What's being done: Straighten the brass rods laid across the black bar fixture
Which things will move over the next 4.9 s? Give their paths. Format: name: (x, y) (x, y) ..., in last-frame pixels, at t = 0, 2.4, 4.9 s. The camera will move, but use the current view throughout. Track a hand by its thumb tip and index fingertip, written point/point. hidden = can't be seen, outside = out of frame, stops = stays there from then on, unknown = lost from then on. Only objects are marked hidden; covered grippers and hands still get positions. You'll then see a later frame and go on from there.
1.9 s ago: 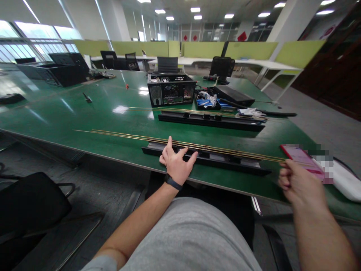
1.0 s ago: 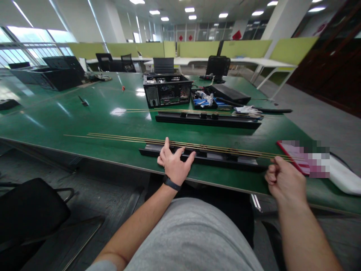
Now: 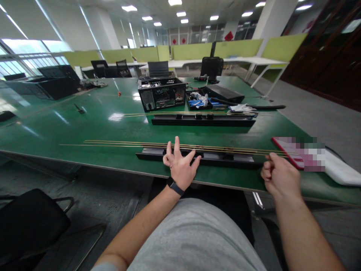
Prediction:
long thin brass rod: (175, 150) (193, 153) hidden
right hand: (266, 151)/(269, 157) (296, 157)/(305, 160) unknown

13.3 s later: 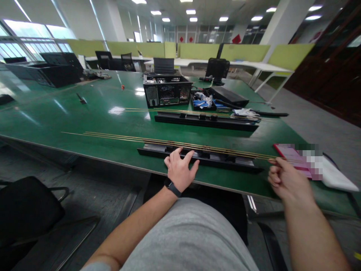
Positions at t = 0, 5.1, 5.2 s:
right hand: (272, 158)/(271, 160) (265, 158)/(267, 161) (263, 157)/(266, 161)

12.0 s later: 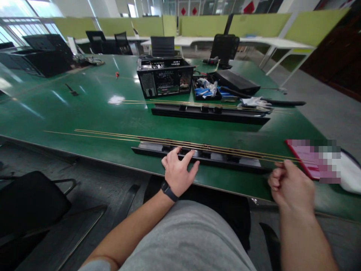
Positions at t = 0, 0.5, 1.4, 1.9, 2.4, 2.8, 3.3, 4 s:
long thin brass rod: (171, 148) (188, 150) (194, 156) (157, 151) (158, 146) (165, 146) stops
right hand: (281, 159)/(278, 164) (283, 156)/(282, 163) (276, 155)/(279, 165) (277, 150)/(279, 163) (285, 152)/(280, 163) (286, 154)/(280, 164) stops

